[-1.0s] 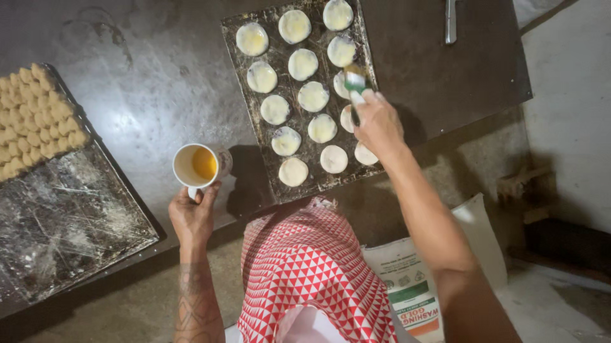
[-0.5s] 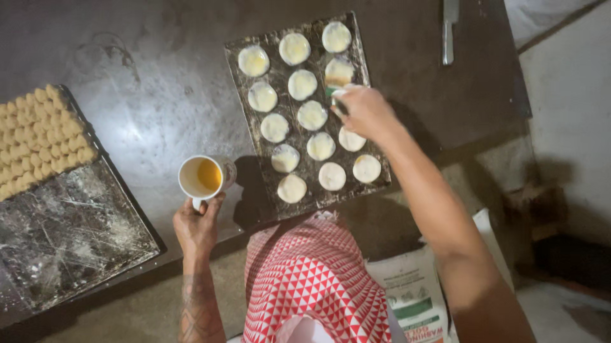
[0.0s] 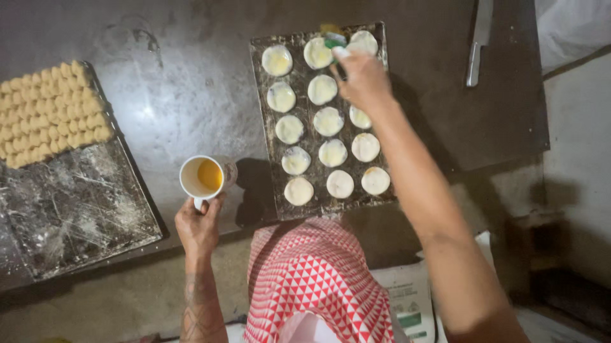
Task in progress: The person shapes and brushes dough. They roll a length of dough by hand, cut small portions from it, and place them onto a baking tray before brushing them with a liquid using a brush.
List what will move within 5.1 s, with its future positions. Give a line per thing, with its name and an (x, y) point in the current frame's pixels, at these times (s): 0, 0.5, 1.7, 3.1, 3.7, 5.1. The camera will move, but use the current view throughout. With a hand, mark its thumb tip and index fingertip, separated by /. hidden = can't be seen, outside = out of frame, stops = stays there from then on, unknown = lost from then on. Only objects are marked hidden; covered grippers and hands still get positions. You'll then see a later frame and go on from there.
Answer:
white mug: (206, 177) (212, 183) (206, 186) (178, 38) outside outside
green pastry brush: (335, 46) (331, 113) (299, 75) (191, 28) outside outside
baking tray with round dough discs: (324, 120) (324, 120) (324, 120) (314, 120) (385, 115) (441, 86)
left hand: (219, 198)/(212, 199) (225, 201)/(220, 197) (223, 204)/(216, 201) (191, 72)/(176, 63) (169, 166)/(161, 153) (281, 206)/(269, 190)
right hand: (336, 79)/(337, 66) (337, 132)/(330, 108) (313, 93)/(300, 73) (365, 195)/(362, 192) (422, 199)/(423, 196) (419, 229)/(420, 227)

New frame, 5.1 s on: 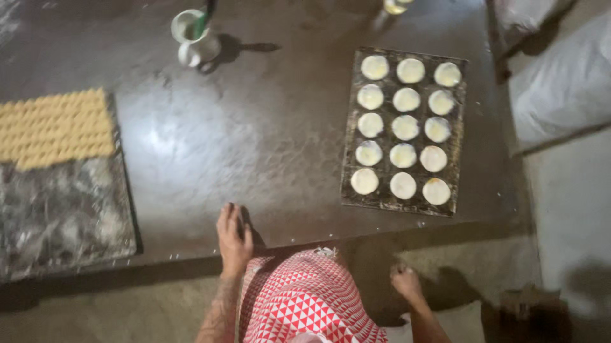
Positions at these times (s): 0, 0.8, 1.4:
left hand: (245, 223)/(235, 206) (170, 338)/(168, 327) outside
right hand: (391, 265)/(392, 265) (307, 241)/(316, 235) (119, 261)/(136, 253)

